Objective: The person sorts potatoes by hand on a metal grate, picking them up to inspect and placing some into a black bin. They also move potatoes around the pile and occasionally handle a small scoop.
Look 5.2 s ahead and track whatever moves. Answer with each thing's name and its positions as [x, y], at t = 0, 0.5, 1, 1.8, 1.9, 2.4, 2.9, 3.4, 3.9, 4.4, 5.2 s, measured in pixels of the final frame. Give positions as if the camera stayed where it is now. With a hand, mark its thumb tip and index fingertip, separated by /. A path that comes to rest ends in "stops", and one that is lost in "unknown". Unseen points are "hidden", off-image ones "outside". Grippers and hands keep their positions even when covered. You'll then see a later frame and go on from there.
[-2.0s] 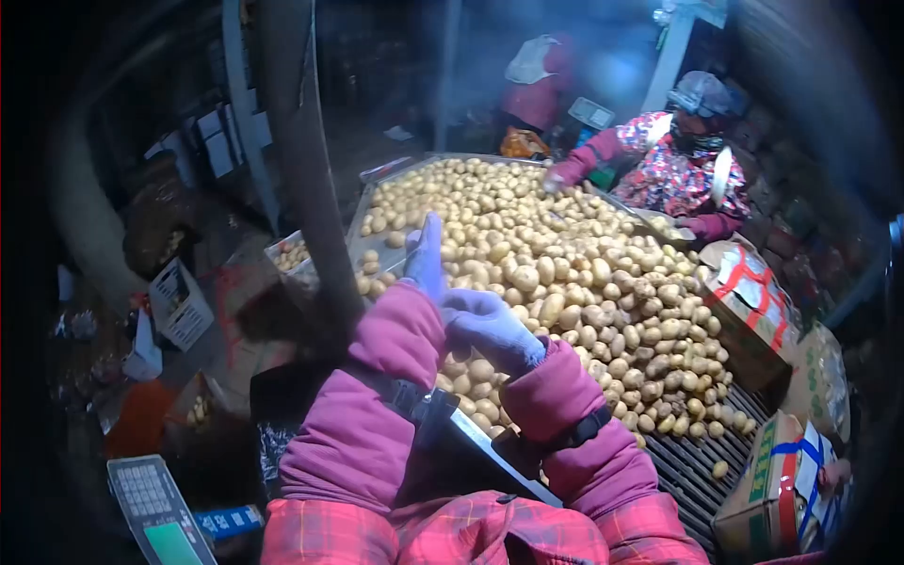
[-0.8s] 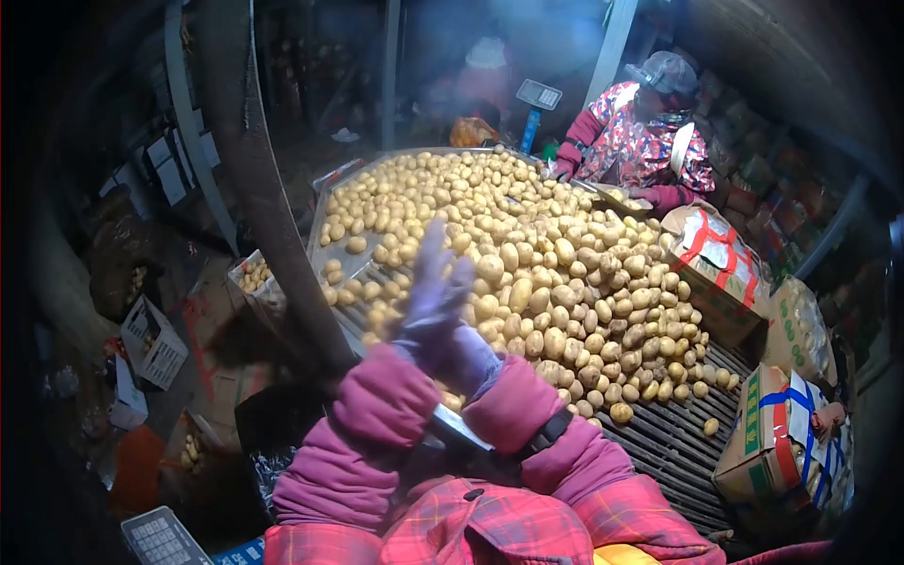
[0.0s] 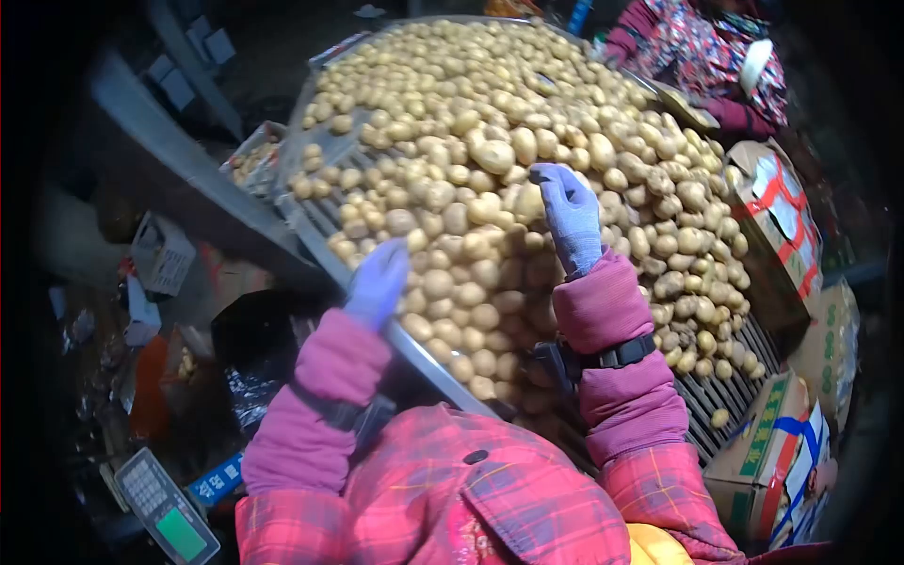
large round potato: [494, 157] [494, 157] [494, 157] [500, 136] [505, 133] [532, 178] [424, 211] [391, 240] [409, 269] stops
long yellow potato: [530, 202] [530, 202] [530, 202] [530, 202] [530, 202] [497, 210] [461, 221] [429, 271] [421, 311] stops
left hand: [406, 252]/[409, 248] [491, 262]/[495, 231] [440, 203]/[444, 179] [509, 134]/[510, 136] [511, 128]/[515, 130] [541, 178]/[542, 175] [397, 199]/[434, 199] [359, 227]/[432, 225] [378, 251]/[432, 259] stops
right hand: [539, 174]/[534, 170] [574, 227]/[575, 210] [575, 226]/[575, 208] [579, 223]/[580, 207] [579, 222]/[581, 205] [579, 224]/[583, 204] [519, 232]/[517, 203] [479, 224]/[476, 216] [509, 231]/[514, 211] stops

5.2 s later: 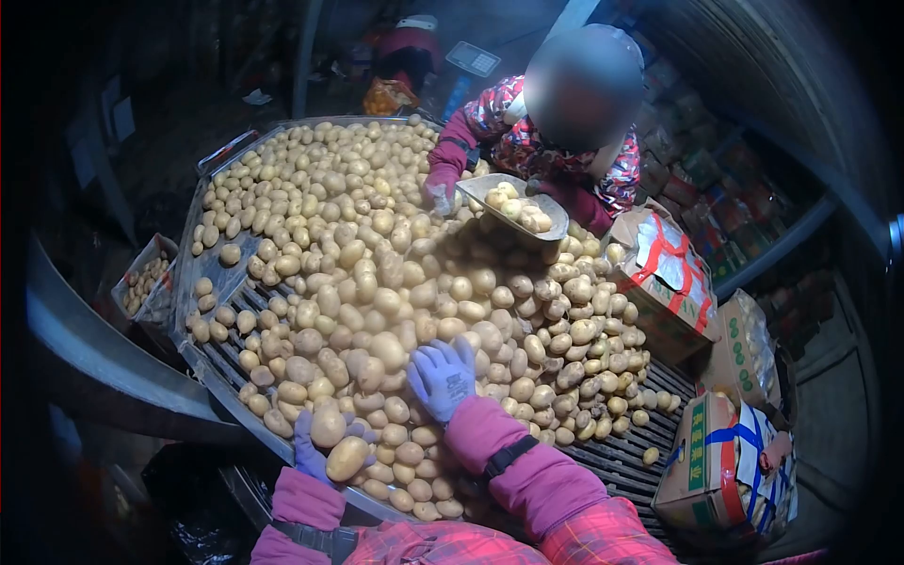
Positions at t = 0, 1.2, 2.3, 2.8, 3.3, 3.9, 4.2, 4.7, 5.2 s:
large round potato: [328, 425] [261, 445] [203, 544] outside hidden hidden hidden hidden hidden
long yellow potato: [347, 458] [302, 470] [246, 558] outside hidden hidden hidden hidden hidden
left hand: [296, 413]/[347, 413] [228, 447]/[269, 420] [202, 552]/[206, 535] outside outside [326, 381]/[316, 353] [300, 353]/[299, 335] [339, 313]/[330, 286] [299, 302]/[285, 278]
right hand: [412, 373]/[414, 356] [416, 363]/[419, 352] [424, 356]/[427, 341] [434, 346]/[437, 329] [413, 362]/[417, 354] [522, 368]/[530, 348] [522, 364]/[529, 346] [532, 352]/[541, 335] [533, 354]/[541, 337]

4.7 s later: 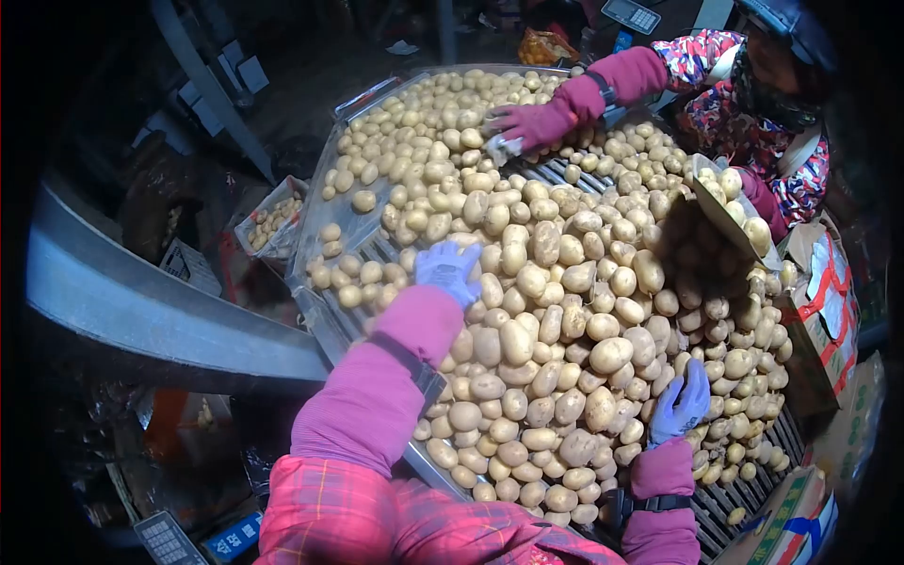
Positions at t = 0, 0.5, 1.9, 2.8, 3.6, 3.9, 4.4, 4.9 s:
round yellow potato: hidden hidden [416, 322] [396, 309] [367, 414] [346, 456] [343, 545] hidden
oval pale potato: hidden hidden [432, 303] [424, 295] [377, 378] [344, 416] [336, 521] hidden
left hand: [477, 282]/[471, 250] [430, 265]/[418, 236] [417, 296]/[411, 265] [404, 340]/[402, 301] [342, 401]/[357, 361] [321, 451]/[332, 401] [314, 523]/[334, 511] [280, 487]/[280, 467]
right hand: [680, 377]/[695, 360] [680, 379]/[694, 362] [680, 380]/[694, 363] [682, 381]/[694, 363] [681, 380]/[692, 362] [684, 378]/[695, 358] [687, 356]/[701, 335] [665, 370]/[690, 352]

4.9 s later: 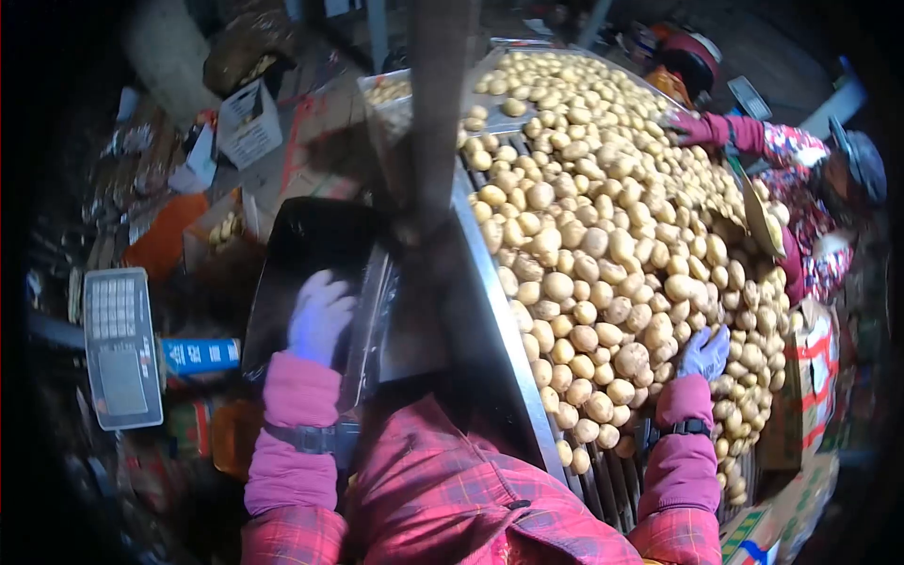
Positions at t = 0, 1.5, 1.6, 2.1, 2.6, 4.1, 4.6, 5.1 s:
small pale potato: hidden [414, 258] [366, 266] hidden hidden hidden hidden hidden
small pale potato: hidden [399, 298] [364, 306] hidden hidden hidden hidden hidden
left hand: [319, 292]/[326, 275] [409, 260]/[413, 246] [374, 269]/[365, 237] [636, 254]/[629, 228] [615, 249]/[597, 232] [562, 304]/[563, 272] [539, 235]/[534, 215] [555, 204]/[550, 184]

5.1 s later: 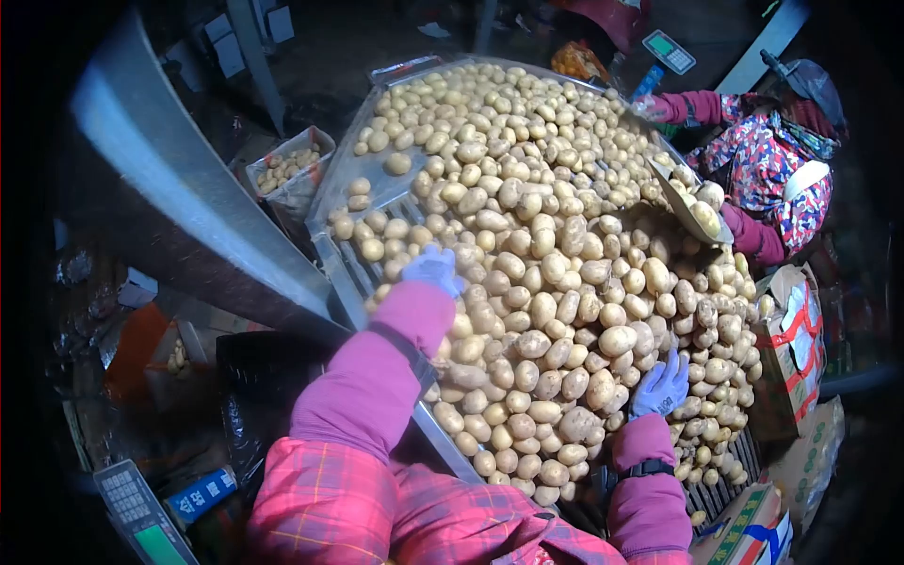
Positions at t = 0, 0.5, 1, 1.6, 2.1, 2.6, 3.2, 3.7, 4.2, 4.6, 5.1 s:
left hand: [459, 281]/[450, 256] [394, 302]/[418, 293] [275, 412]/[267, 398] [433, 305]/[410, 273] [393, 294]/[390, 270] [433, 303]/[427, 271] [292, 412]/[283, 385] [443, 254]/[414, 232] [425, 255]/[401, 227] [501, 294]/[492, 256] [452, 342]/[454, 312]

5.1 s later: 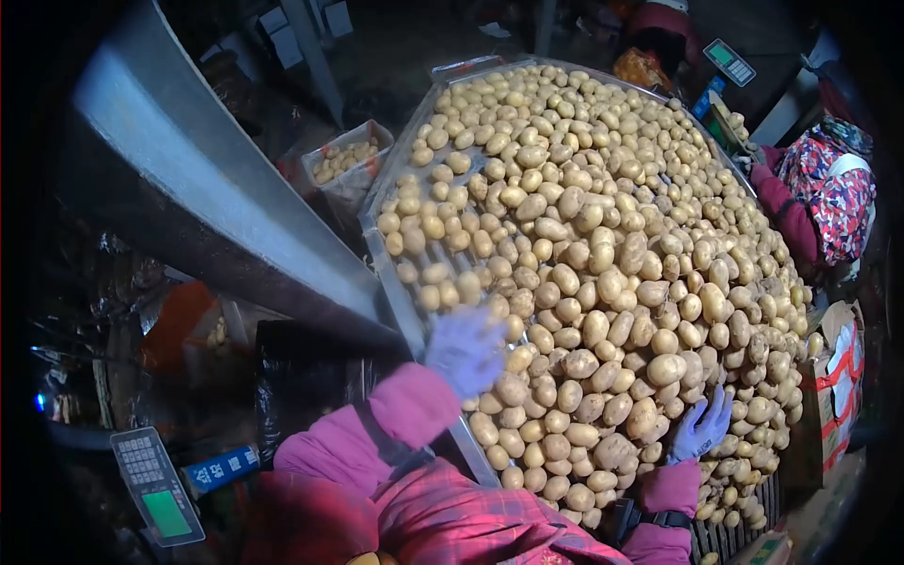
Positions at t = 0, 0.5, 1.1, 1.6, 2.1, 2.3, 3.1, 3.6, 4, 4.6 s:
oval tan potato: hidden hidden hidden [480, 272] [477, 312] [362, 416] hidden hidden hidden hidden
left hand: [498, 353]/[503, 323] [485, 272]/[473, 252] [443, 233]/[421, 219] [482, 289]/[475, 262] [478, 334]/[472, 302] [360, 434]/[360, 400] [496, 396]/[512, 368] [452, 327]/[461, 299] [462, 333]/[462, 320] [476, 326]/[473, 303]
right hand: [704, 401]/[721, 386] [687, 412]/[709, 392] stops

